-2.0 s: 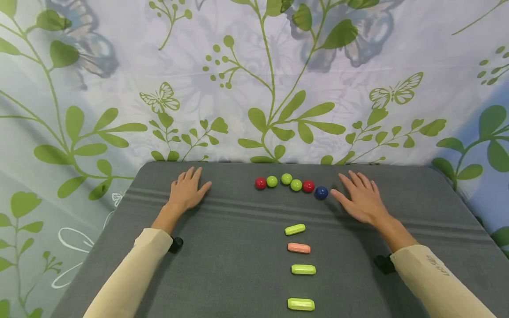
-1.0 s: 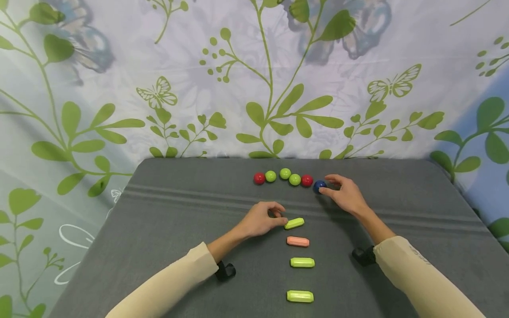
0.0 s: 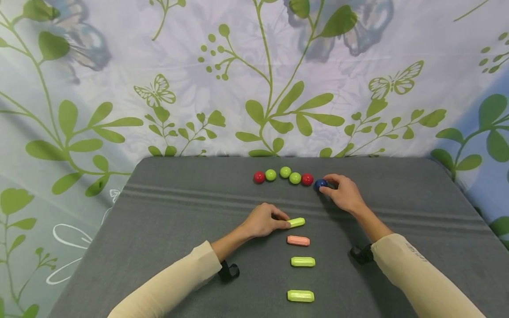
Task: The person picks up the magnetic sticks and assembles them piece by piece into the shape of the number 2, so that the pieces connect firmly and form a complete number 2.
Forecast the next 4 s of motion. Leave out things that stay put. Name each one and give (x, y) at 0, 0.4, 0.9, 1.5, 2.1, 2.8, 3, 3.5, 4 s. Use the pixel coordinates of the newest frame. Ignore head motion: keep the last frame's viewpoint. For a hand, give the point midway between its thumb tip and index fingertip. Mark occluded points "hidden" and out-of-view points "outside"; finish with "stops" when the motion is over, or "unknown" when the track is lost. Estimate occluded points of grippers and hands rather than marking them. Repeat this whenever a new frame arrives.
blue magnetic ball: (321, 185) (323, 186) (308, 204) (307, 206) stops
lime magnetic stick: (295, 223) (295, 223) (295, 223) (295, 222) (291, 215) (292, 207) stops
left hand: (294, 225) (294, 225) (294, 225) (294, 225) (291, 216) (291, 207) (291, 207) (291, 206) (277, 189)
right hand: (327, 185) (328, 186) (313, 203) (312, 206) stops

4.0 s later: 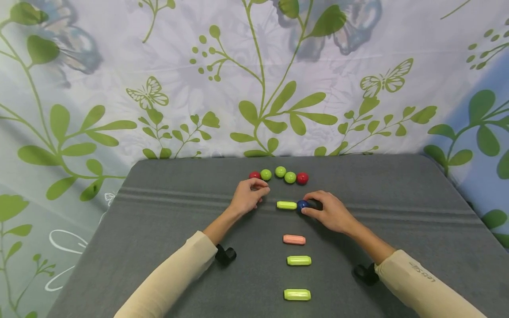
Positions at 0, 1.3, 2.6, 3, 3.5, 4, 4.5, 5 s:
red magnetic ball: (254, 178) (254, 179) (270, 205) stops
left hand: (272, 189) (261, 178) (276, 207) stops
right hand: (307, 207) (307, 207) (306, 206) (306, 206) (307, 207) (307, 207) (307, 204) (302, 223)

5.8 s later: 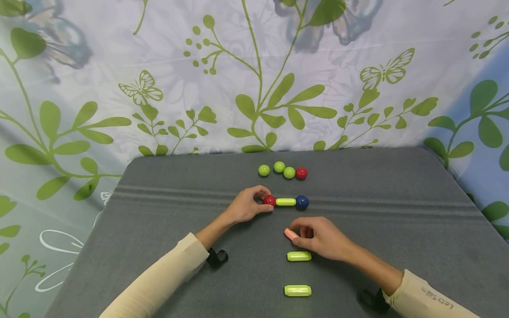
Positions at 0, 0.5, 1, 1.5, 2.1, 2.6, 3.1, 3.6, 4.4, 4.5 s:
pink magnetic stick: (293, 236) (294, 235) (301, 224) (307, 218) stops
right hand: (293, 238) (294, 234) (305, 220) (310, 215) (310, 214) (307, 215) (307, 216) (307, 217) (312, 192) (312, 187)

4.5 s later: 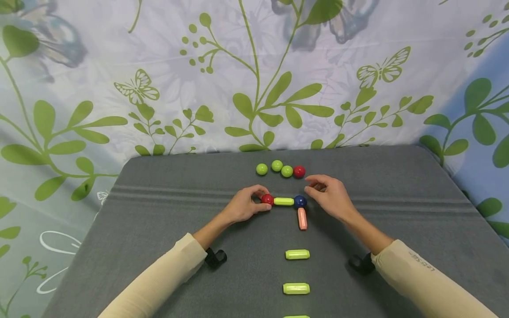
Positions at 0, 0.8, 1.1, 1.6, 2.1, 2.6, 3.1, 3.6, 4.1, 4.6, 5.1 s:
red magnetic ball: (299, 171) (299, 171) (299, 171) (299, 171) (304, 178) (306, 212) (307, 234) stops
right hand: (310, 186) (302, 170) (303, 170) (303, 170) (307, 179) (310, 213) (308, 237) (307, 238) (307, 237) (306, 227) (300, 223)

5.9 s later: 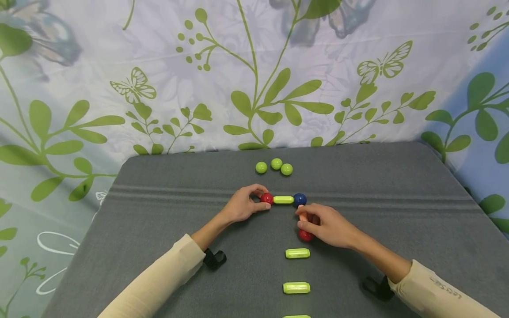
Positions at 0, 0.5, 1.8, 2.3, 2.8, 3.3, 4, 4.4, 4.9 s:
lime magnetic stick: (297, 253) (297, 253) (297, 253) (297, 253) (297, 253) (298, 253) (297, 252) (284, 234) (287, 233)
left hand: (272, 201) (272, 201) (270, 200) (284, 235) (292, 256) (294, 257) (293, 255) (283, 238) (285, 235)
right hand: (301, 221) (301, 222) (307, 236) stops

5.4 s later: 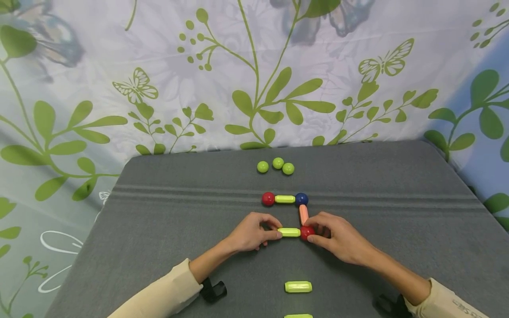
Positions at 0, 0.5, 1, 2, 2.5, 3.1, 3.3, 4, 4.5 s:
green magnetic ball: (262, 167) (262, 167) (262, 167) (263, 168) (263, 168) (263, 169) (265, 172) (268, 187) (269, 212)
left hand: (286, 235) (284, 228) (273, 188) (267, 167) (266, 168) (267, 168) (269, 171) (272, 187) (272, 213)

